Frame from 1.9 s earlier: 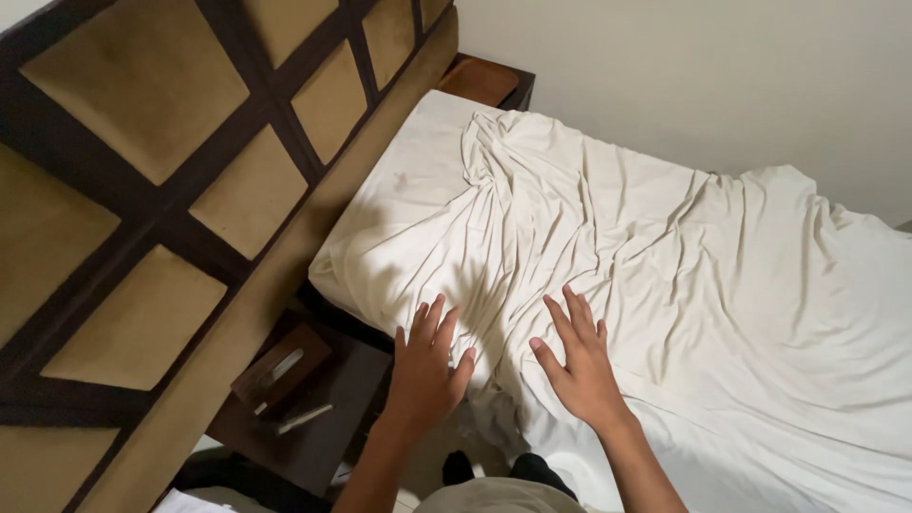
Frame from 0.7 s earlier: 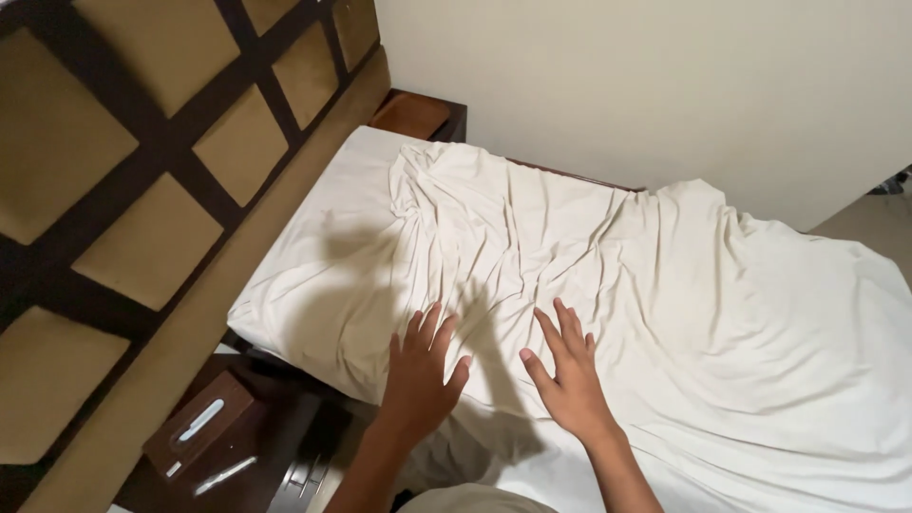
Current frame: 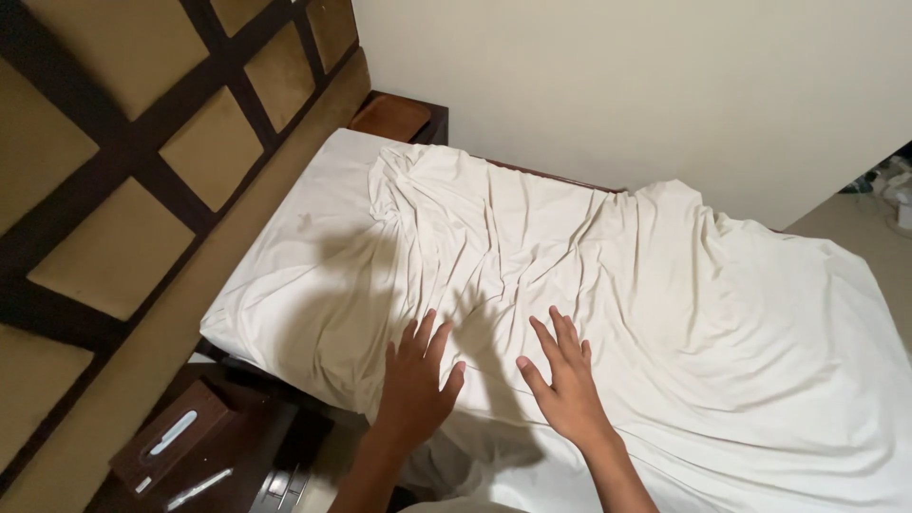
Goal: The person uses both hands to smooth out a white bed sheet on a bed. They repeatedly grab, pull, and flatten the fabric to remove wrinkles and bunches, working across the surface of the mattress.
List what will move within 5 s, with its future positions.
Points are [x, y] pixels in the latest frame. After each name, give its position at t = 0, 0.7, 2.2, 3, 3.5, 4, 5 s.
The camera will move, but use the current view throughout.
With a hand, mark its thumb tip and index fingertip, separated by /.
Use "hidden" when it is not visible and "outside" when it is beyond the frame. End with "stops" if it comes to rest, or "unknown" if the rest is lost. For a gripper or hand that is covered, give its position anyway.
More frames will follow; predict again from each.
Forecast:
left hand: [460, 368]/[444, 324] [451, 369]/[439, 326] [384, 377]/[370, 334] [359, 365]/[350, 322] [343, 362]/[333, 321] [313, 347]/[303, 305] [387, 352]/[388, 310]
right hand: [519, 361]/[533, 321] [506, 360]/[522, 318] [435, 361]/[450, 318] [421, 363]/[440, 323] [420, 367]/[439, 326] [421, 369]/[441, 325] [499, 390]/[525, 351]

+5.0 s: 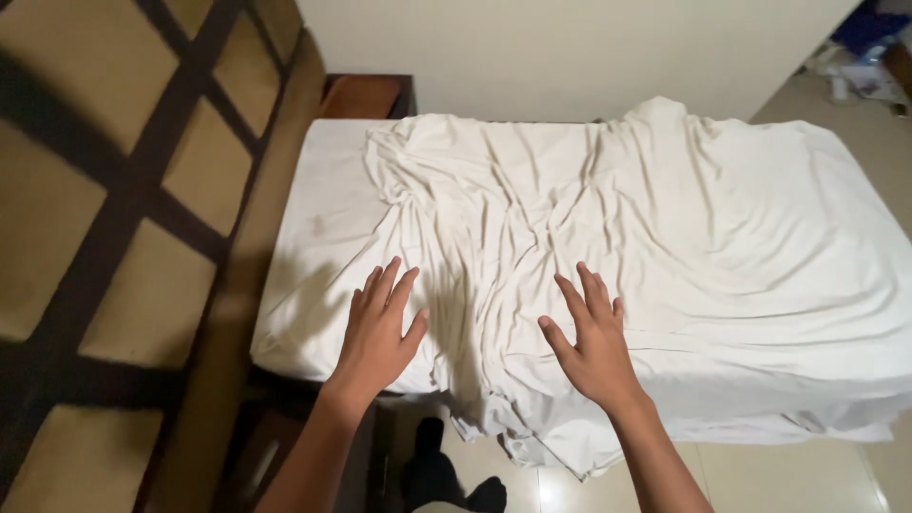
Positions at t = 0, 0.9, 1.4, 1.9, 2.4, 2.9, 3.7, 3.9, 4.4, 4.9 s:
wrinkled white bed sheet: [591, 256] [591, 256] [591, 256] [591, 256] [591, 256] [606, 191] [560, 198] [560, 199] [559, 204] [553, 212]
left hand: [423, 313]/[412, 271] [528, 277]/[533, 242] [520, 262]/[525, 233] [531, 273]/[537, 251] [538, 283]/[541, 256] [529, 280]/[534, 256] [523, 270]/[521, 268] [521, 268]/[519, 266] [519, 272]/[517, 266] [516, 273]/[534, 248]
right hand: [542, 320]/[558, 277] [601, 302]/[628, 274] [574, 279]/[598, 256] [574, 296]/[598, 276] [556, 310]/[580, 286] [549, 290]/[574, 280] [550, 284]/[560, 284] [552, 286]/[562, 282] [545, 286]/[563, 279] [548, 292]/[557, 283]

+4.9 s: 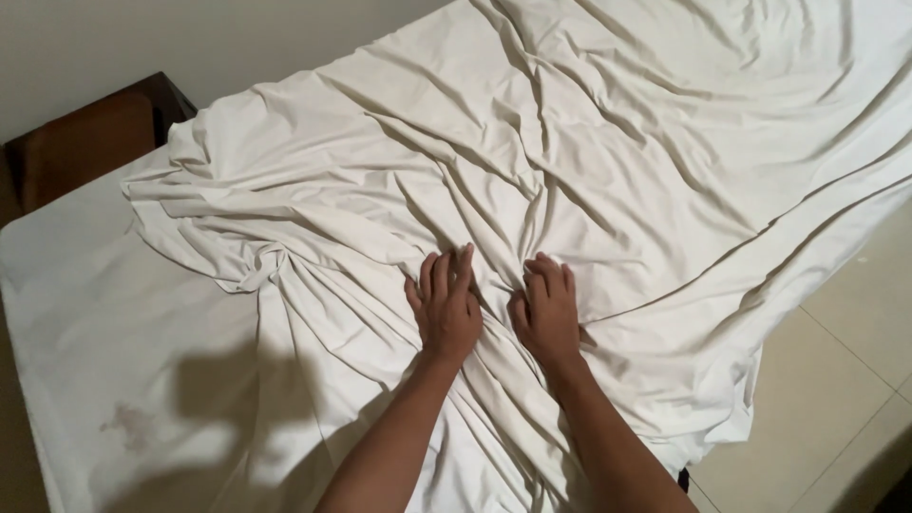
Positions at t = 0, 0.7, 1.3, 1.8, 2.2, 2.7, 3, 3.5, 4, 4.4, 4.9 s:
wrinkled white bed sheet: [542, 207] [541, 214] [522, 225] [523, 231] [522, 233] [508, 246] [495, 251] [482, 260] [480, 260] [470, 264] [457, 264]
left hand: [464, 293]/[468, 247] [457, 298]/[463, 288] [418, 333]/[418, 321] [423, 388]/[424, 360] [413, 378]/[411, 359] [364, 423]/[362, 402] [344, 426]/[326, 421] [277, 410]/[287, 379] [266, 425]/[268, 405] [239, 465]/[232, 446] [211, 418]/[183, 407]
right hand: [522, 292]/[527, 274] [520, 305]/[524, 292] [482, 332]/[489, 321] [460, 384]/[472, 348] [453, 383]/[451, 370] [408, 423]/[408, 408] [386, 421]/[380, 387] [326, 437]/[345, 384] [332, 429]/[335, 407] [312, 452]/[313, 428] [284, 428]/[301, 400]

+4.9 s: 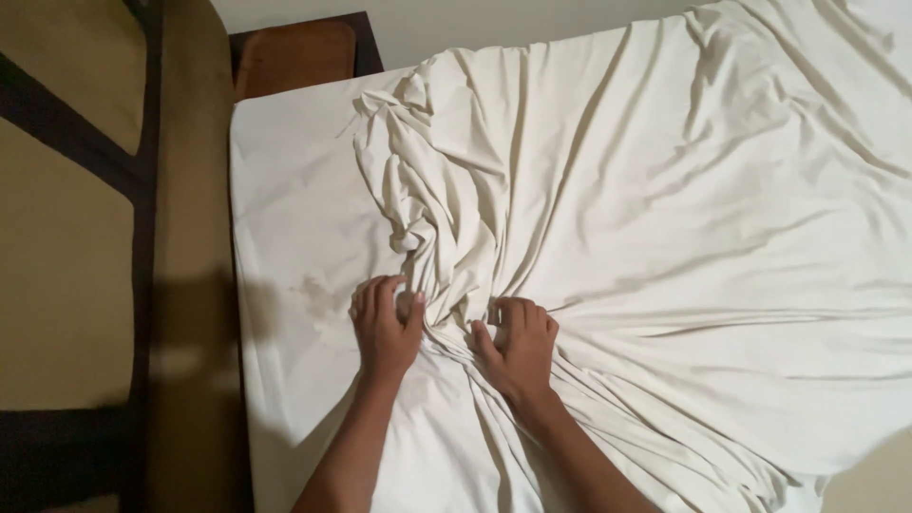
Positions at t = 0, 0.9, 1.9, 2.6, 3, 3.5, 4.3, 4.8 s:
wrinkled white bed sheet: [620, 249] [595, 249] [582, 273] [592, 285] [595, 291] [603, 288] [623, 275] [619, 277]
left hand: [420, 296]/[403, 279] [405, 297]/[395, 287] [374, 354]/[323, 347] [399, 402]/[401, 381] [373, 414]/[373, 399] [379, 420]/[375, 403] [518, 353]/[508, 345] [509, 375]/[499, 371]
right hand: [474, 328]/[491, 311] [450, 301]/[449, 285] [422, 366]/[429, 336] [440, 394]/[438, 379] [420, 419]/[416, 401] [433, 407]/[431, 397] [550, 356]/[550, 338] [543, 388]/[546, 368]

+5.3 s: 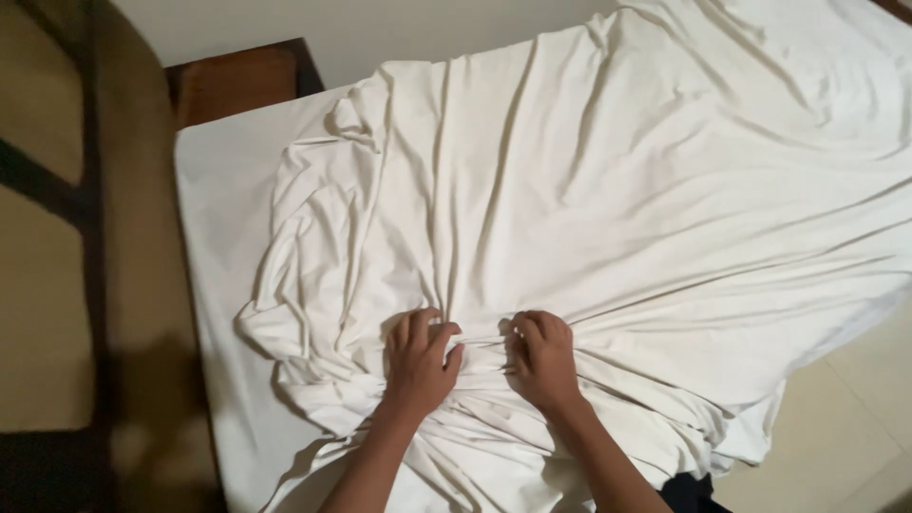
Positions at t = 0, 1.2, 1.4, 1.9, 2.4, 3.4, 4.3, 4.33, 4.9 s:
wrinkled white bed sheet: [549, 249] [593, 224] [597, 222] [605, 232] [609, 230] [637, 211] [652, 226] [652, 229] [641, 233]
left hand: [460, 347]/[456, 331] [598, 283]/[594, 279] [592, 280]/[590, 277] [578, 299]/[577, 299] [591, 305]/[594, 289] [695, 268]/[698, 261] [692, 306]/[693, 290] [690, 311]/[692, 294] [653, 348]/[657, 323]
right hand: [512, 343]/[511, 324] [625, 302]/[632, 294] [634, 300]/[641, 293] [615, 313]/[618, 302] [636, 326]/[642, 308] [715, 293]/[720, 279] [702, 320]/[720, 297] [699, 322]/[719, 297] [651, 366]/[678, 323]

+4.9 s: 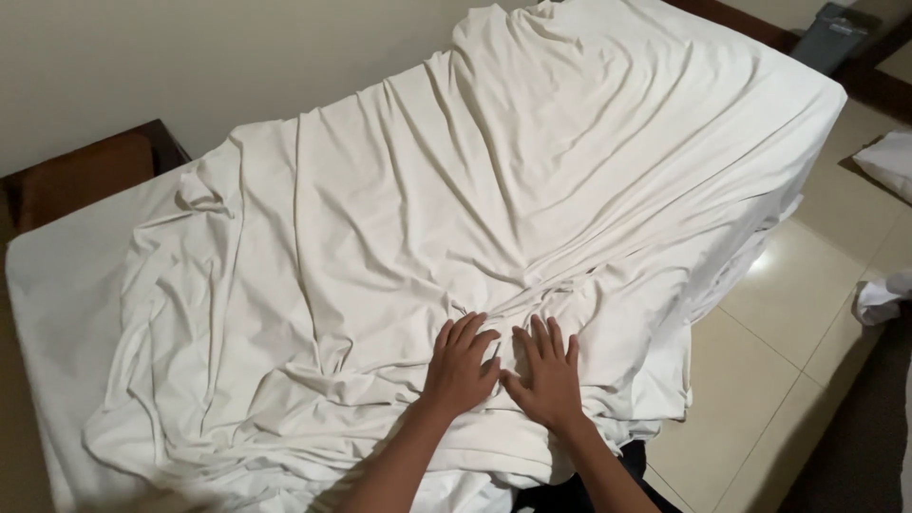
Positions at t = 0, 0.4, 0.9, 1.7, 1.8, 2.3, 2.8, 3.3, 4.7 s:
wrinkled white bed sheet: [463, 256] [439, 271] [430, 300] [394, 304] [378, 304] [343, 307] [311, 298] [299, 292] [235, 328]
left hand: [498, 360]/[496, 335] [393, 403]/[390, 371] [345, 453]/[342, 441] [263, 445]/[250, 434] [227, 436]/[212, 424] [178, 415]/[145, 398] [141, 379]/[104, 366] [126, 327]/[68, 313] outside
right hand: [504, 376]/[519, 328] [459, 400]/[466, 361] [381, 443]/[372, 430] [318, 459]/[329, 439] [297, 442]/[305, 422] [234, 396]/[241, 360] [193, 358]/[208, 319] [182, 307]/[200, 271] [98, 304]/[88, 294]

